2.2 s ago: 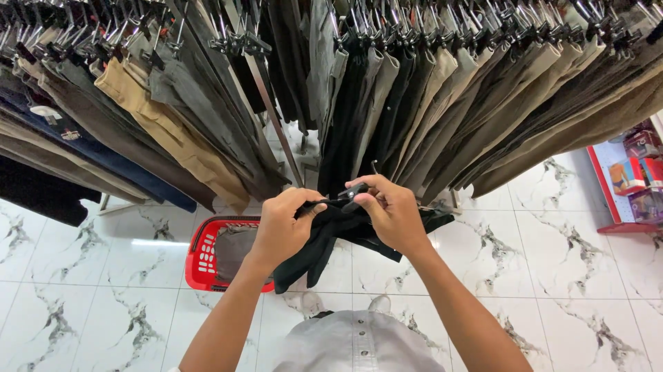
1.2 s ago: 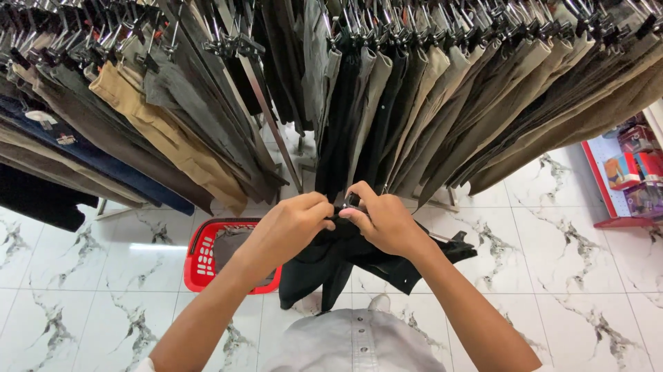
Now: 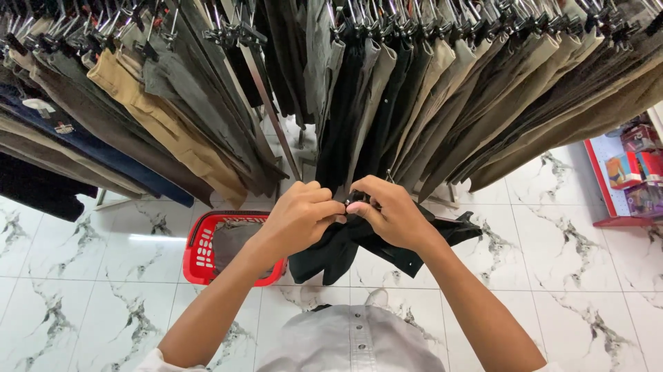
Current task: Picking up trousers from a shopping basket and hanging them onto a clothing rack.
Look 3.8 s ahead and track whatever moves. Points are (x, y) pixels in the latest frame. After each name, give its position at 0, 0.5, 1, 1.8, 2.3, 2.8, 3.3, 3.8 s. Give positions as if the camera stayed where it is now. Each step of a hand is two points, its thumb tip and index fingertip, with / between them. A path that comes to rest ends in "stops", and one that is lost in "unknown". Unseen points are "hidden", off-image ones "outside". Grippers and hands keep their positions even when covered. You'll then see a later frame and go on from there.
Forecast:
black trousers on clip hanger: (357, 243) (359, 235) (361, 241) (347, 212) (360, 192) (365, 190) (423, 213) (460, 231)
left hand: (336, 214)/(337, 218) (347, 202)/(349, 208) (352, 202)/(349, 208) (305, 176)/(298, 174) (362, 228)/(355, 209) (392, 203)/(395, 196) (339, 236)/(344, 228) (341, 239)/(347, 237)
right hand: (348, 202)/(348, 191) (363, 197)/(361, 185) (354, 210)/(359, 189) (397, 183)/(398, 165) (378, 170)/(371, 147) (382, 189)/(378, 170) (476, 185)/(477, 171) (507, 208)/(521, 203)

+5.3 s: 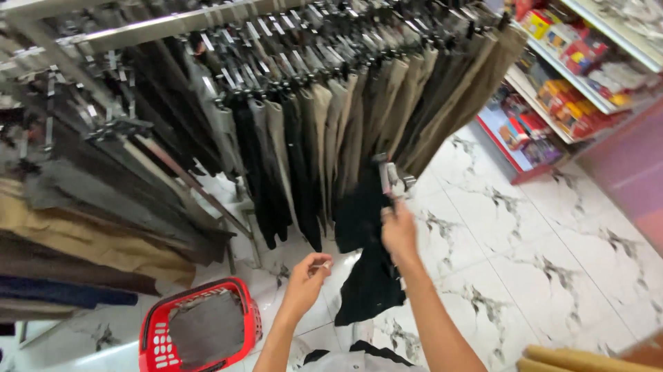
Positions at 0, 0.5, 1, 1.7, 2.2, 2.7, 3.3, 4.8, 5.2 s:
black trousers on clip hanger: (369, 238) (327, 271) (294, 294) (249, 280) (253, 286) (211, 211) (185, 135) (199, 125) (207, 147)
left hand: (328, 265)/(334, 261) (328, 227)/(317, 209) (313, 238)/(308, 222) (228, 240)/(231, 237) (220, 214)/(205, 208) (197, 138)/(183, 135) (161, 42)/(173, 46) (210, 150)/(193, 135) (202, 176)/(197, 158)
right hand: (387, 211)/(387, 194) (332, 228)/(325, 222) (358, 205)/(349, 201) (352, 200)/(344, 197) (272, 272)/(260, 246) (214, 216)/(213, 181) (175, 116)/(173, 96) (171, 40)/(158, 14) (205, 136)/(231, 109)

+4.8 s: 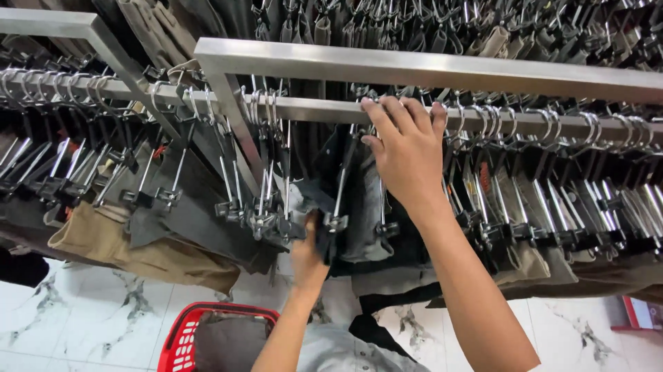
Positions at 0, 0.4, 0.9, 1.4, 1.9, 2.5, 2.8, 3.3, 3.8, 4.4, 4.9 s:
black trousers on clip hanger: (326, 202) (318, 212) (306, 224) (331, 224) (331, 219) (330, 214) (330, 216) (327, 221) (318, 216) (335, 219) (331, 222)
left hand: (326, 236)/(316, 214) (299, 245)/(303, 226) (288, 247)/(293, 240) (336, 272)/(334, 248) (338, 256)/(335, 228) (372, 273)/(337, 228) (350, 259)/(346, 240) (332, 266)/(337, 237) (303, 256)/(299, 234) (344, 267)/(332, 241) (353, 276)/(348, 255)
right hand: (363, 134)/(366, 102) (347, 268)/(395, 247) (371, 247)/(366, 252) (344, 256)/(342, 249) (379, 265)/(392, 265) (403, 277)/(416, 269) (417, 276)/(415, 276) (332, 266)/(378, 250) (353, 264)/(371, 268) (357, 276)/(351, 279) (377, 283)/(369, 277)

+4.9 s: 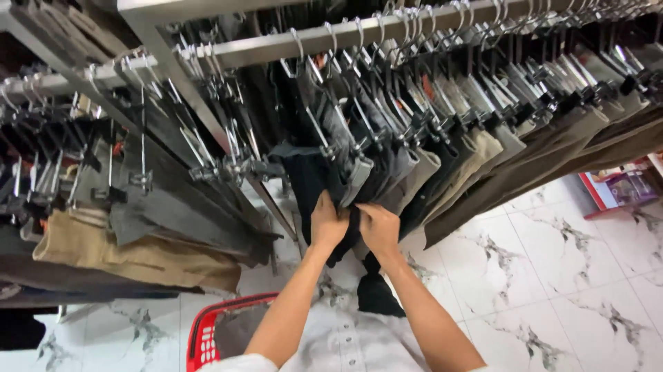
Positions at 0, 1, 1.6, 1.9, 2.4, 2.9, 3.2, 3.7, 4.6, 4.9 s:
black trousers on clip hanger: (313, 186) (297, 182) (314, 234) stops
grey trousers: (238, 331) (238, 331) (238, 331) (238, 331) (238, 331) (238, 331) (238, 331) (238, 331) (254, 348) (253, 351)
left hand: (342, 212)/(333, 195) (386, 195)/(349, 192) (366, 209)/(348, 190) (368, 264)/(352, 241) outside outside outside outside/(289, 368) (286, 363)/(281, 361) (272, 361)/(265, 356)
right hand: (365, 207)/(356, 204) (414, 189)/(418, 177) (404, 194)/(399, 192) (415, 257)/(402, 252) outside outside (313, 369)/(311, 363) (285, 356)/(290, 351) (278, 332)/(277, 318) (275, 334)/(277, 323)

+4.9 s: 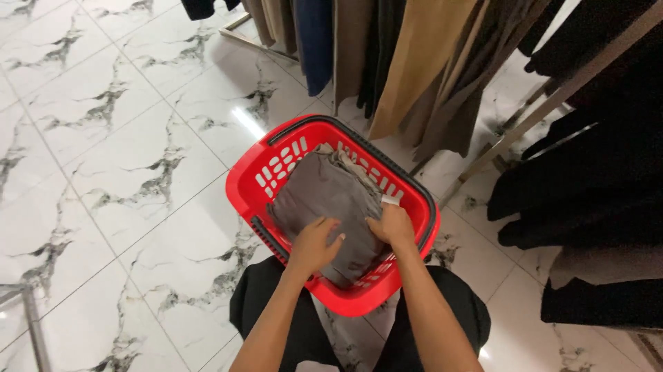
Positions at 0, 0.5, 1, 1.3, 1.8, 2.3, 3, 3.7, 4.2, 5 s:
grey trousers: (326, 207) (314, 206) (321, 211) (327, 207) (332, 201) (312, 206) (331, 213) (323, 228) (329, 239) (328, 242)
left hand: (343, 237)/(340, 224) (331, 223)/(319, 193) (329, 214)/(320, 197) (338, 212)/(312, 213) (375, 273)/(354, 206) (307, 226)/(305, 205) (295, 220)/(292, 195) (367, 263)/(362, 215) (350, 223)/(351, 212) (290, 186)/(299, 189)
right hand: (368, 221)/(380, 216) (323, 251)/(330, 219) (351, 228)/(348, 207) (364, 220)/(368, 202) (370, 207)/(379, 194) (351, 212)/(350, 201) (364, 207)/(374, 200) (378, 248)/(391, 221) (365, 247)/(380, 238) (369, 248)/(381, 236)

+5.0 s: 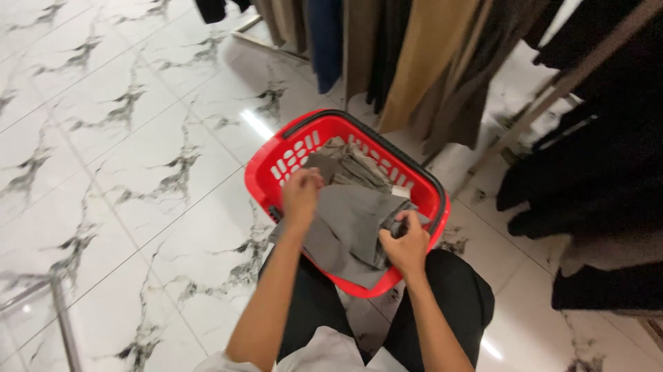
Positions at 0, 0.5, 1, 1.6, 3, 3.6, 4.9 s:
grey trousers: (347, 229) (346, 228) (341, 226) (348, 232) (343, 224) (346, 214) hidden
left hand: (311, 175)/(320, 178) (247, 215)/(236, 172) (384, 241)/(377, 211) (359, 202)/(368, 186) (313, 233)/(293, 218) (310, 228)/(309, 224) (269, 218)/(158, 36)
right hand: (387, 234)/(399, 223) (388, 235)/(400, 224) (399, 231)/(396, 207) (386, 223)/(389, 215) (386, 236)/(386, 235) (486, 247)/(525, 227) unknown

